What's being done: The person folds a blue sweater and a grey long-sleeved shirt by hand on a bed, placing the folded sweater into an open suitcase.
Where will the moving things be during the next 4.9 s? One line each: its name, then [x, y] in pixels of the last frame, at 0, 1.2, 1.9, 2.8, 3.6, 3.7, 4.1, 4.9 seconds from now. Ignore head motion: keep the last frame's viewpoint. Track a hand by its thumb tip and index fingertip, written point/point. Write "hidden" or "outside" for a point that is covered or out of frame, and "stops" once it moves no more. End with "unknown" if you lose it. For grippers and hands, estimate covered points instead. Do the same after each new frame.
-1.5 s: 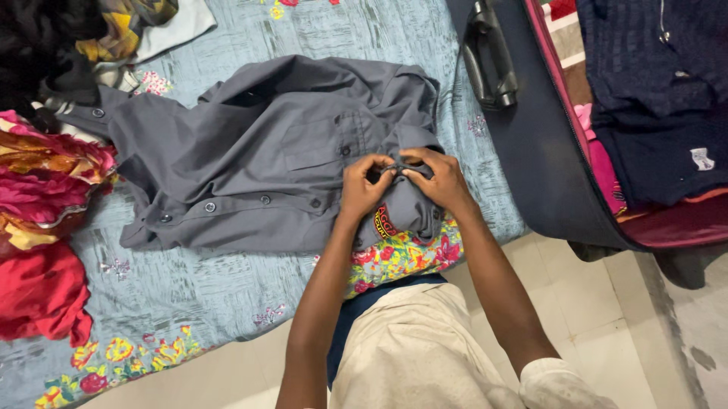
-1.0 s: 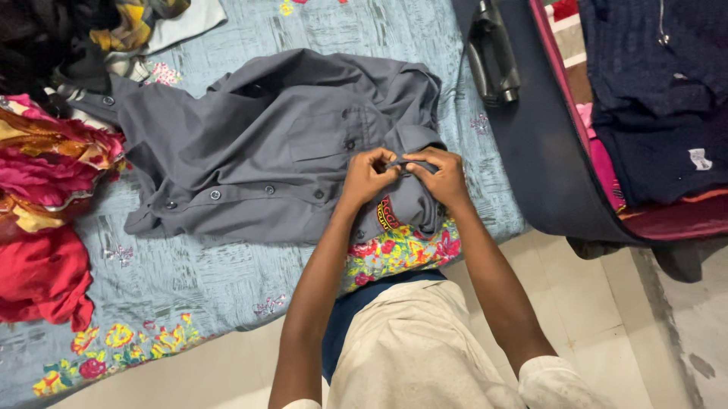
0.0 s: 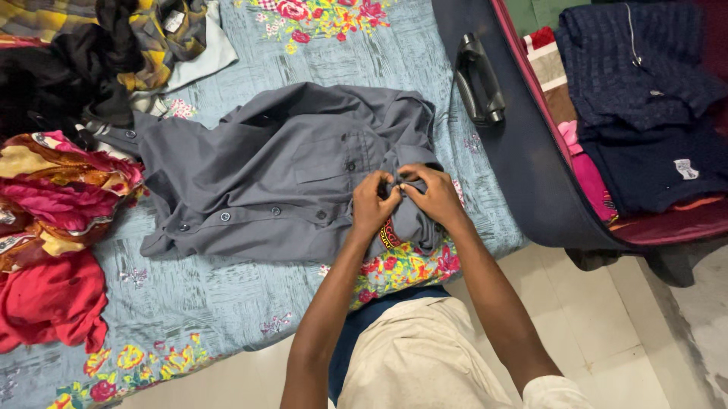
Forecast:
left hand: [397, 188]/[389, 179] [406, 189]/[406, 179] [398, 195]/[395, 188] [391, 198]/[385, 187] [397, 198]/[393, 191] [396, 198]/[391, 190] [397, 204]/[389, 195] [366, 218]/[360, 212]
right hand: [404, 187]/[406, 176] [429, 192]/[431, 169] [404, 201]/[408, 185] [401, 201]/[401, 189] [406, 196]/[408, 187] [407, 197]/[410, 188] [412, 196]/[411, 188] [386, 208]/[387, 196]

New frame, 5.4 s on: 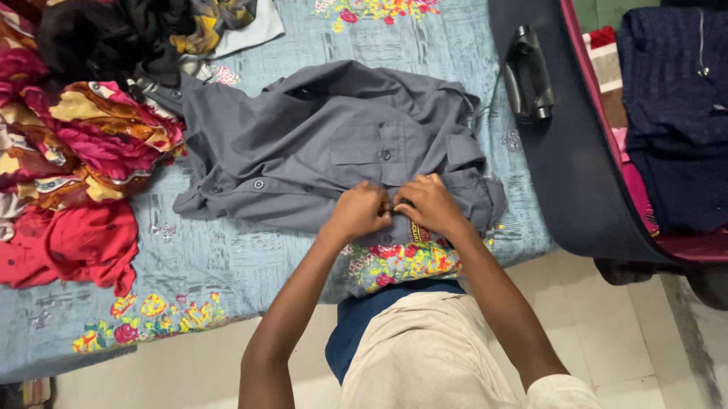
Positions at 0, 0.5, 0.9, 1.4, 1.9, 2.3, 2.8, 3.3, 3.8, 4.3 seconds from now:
left hand: [386, 213]/[382, 207] [390, 212]/[384, 203] [392, 201]/[386, 193] [394, 203]/[391, 191] [392, 202]/[393, 189] [393, 201]/[395, 189] [392, 201]/[389, 184] [393, 198]/[389, 192] [356, 204]/[356, 197] [344, 209]/[339, 201]
right hand: [396, 211]/[399, 203] [399, 209]/[400, 198] [398, 200]/[401, 190] [399, 201]/[401, 193] [401, 201]/[402, 194] [400, 200]/[403, 187] [398, 203]/[399, 193] [400, 200]/[403, 195] [390, 204]/[395, 187] [360, 198]/[360, 190]

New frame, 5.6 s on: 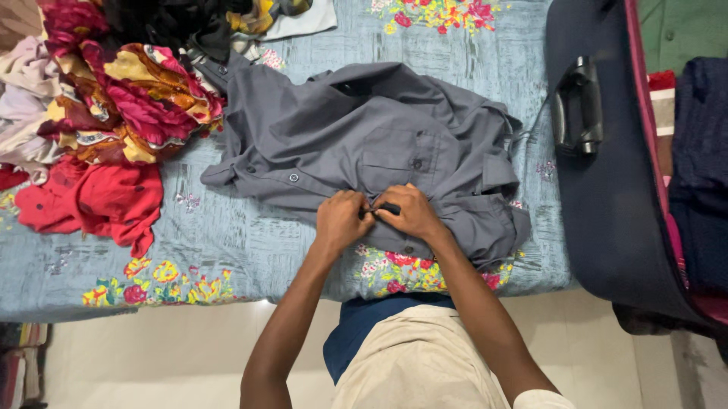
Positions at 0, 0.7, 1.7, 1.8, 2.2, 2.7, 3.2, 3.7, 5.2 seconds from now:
left hand: [369, 212]/[363, 207] [378, 205]/[373, 198] [381, 205]/[377, 192] [378, 205]/[374, 195] [375, 207]/[370, 202] [373, 215]/[365, 209] [372, 210]/[368, 205] [381, 204]/[379, 195] [350, 188]/[343, 174]
right hand: [378, 213]/[378, 205] [387, 202]/[390, 195] [386, 200]/[389, 193] [386, 200]/[388, 193] [384, 204]/[385, 198] [379, 212]/[381, 204] [381, 211]/[382, 203] [391, 199]/[391, 190] [392, 192]/[398, 189]

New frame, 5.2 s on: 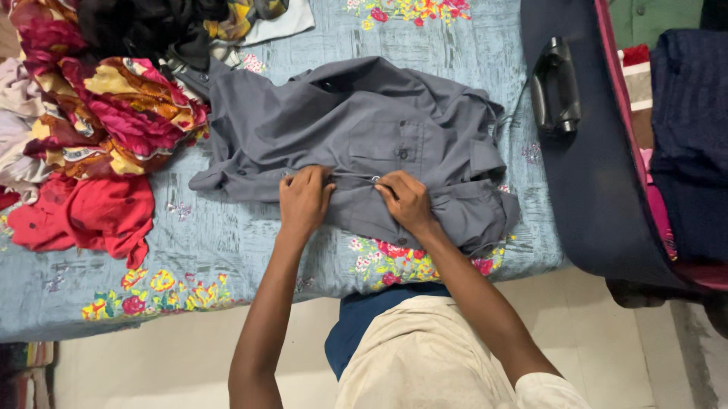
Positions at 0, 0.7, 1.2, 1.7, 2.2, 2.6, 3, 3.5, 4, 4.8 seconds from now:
grey long-sleeved shirt: [349, 149] [361, 153] [354, 150] [365, 151] stops
left hand: [336, 187]/[328, 173] [380, 196]/[374, 192] [364, 204]/[358, 198] [372, 211]/[365, 206] [371, 212]/[366, 206] [372, 214]/[363, 207] [372, 204]/[371, 194] [362, 214]/[363, 206] [366, 207]/[362, 199] [371, 208]/[367, 202]
right hand: [378, 188]/[383, 184] [407, 199]/[407, 177] [372, 205]/[373, 196] [376, 203]/[378, 199] [377, 203]/[379, 198] [378, 216]/[375, 201] [378, 205]/[380, 195] [376, 211]/[376, 202] [376, 211]/[377, 200] [380, 207]/[381, 197]

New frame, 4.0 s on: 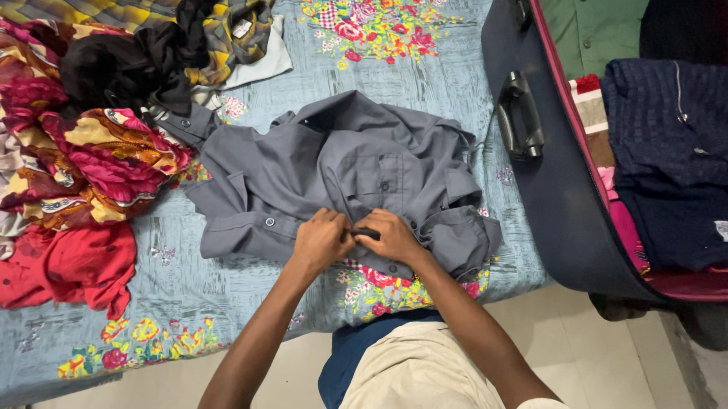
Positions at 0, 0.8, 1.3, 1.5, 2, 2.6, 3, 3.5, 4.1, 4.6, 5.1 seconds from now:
left hand: [349, 235]/[344, 228] [353, 236]/[349, 231] [338, 234]/[325, 228] [329, 234]/[320, 226] [318, 236]/[311, 230] [314, 261]/[316, 257] [316, 261]/[315, 254] [321, 242]/[318, 233] [324, 246]/[322, 236] [328, 239]/[323, 233] [291, 240]/[285, 233]
right hand: [359, 239]/[359, 228] [362, 235]/[363, 225] [369, 231]/[369, 225] [366, 232]/[367, 224] [361, 224]/[363, 215] [329, 250]/[330, 244] [331, 254]/[332, 244] [330, 249]/[332, 232] [330, 247]/[335, 235] [336, 237]/[336, 226] [341, 238]/[341, 229]

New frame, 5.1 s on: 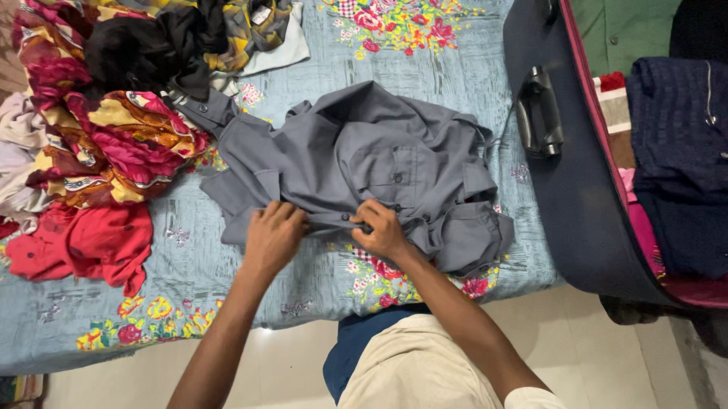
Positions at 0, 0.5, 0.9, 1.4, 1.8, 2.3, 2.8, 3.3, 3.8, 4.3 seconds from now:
grey long-sleeved shirt: [356, 176] [355, 182] [352, 188] [355, 186] [355, 184] [352, 186] [355, 181] [350, 178] [347, 184] [356, 194]
left hand: [307, 228]/[301, 221] [303, 261]/[296, 254] [311, 271]/[305, 267] [311, 264]/[305, 258] [309, 274]/[304, 270] [307, 257]/[300, 249] [311, 260]/[308, 247] [302, 252]/[303, 241] [231, 274]/[230, 267] [357, 241]/[344, 222]
right hand: [356, 229]/[356, 221] [319, 265]/[315, 247] [319, 261]/[318, 252] [318, 266]/[314, 253] [323, 269]/[315, 256] [315, 259]/[314, 249] [319, 256]/[320, 249] [312, 255]/[313, 246] [389, 240]/[386, 198] [458, 234]/[474, 203]

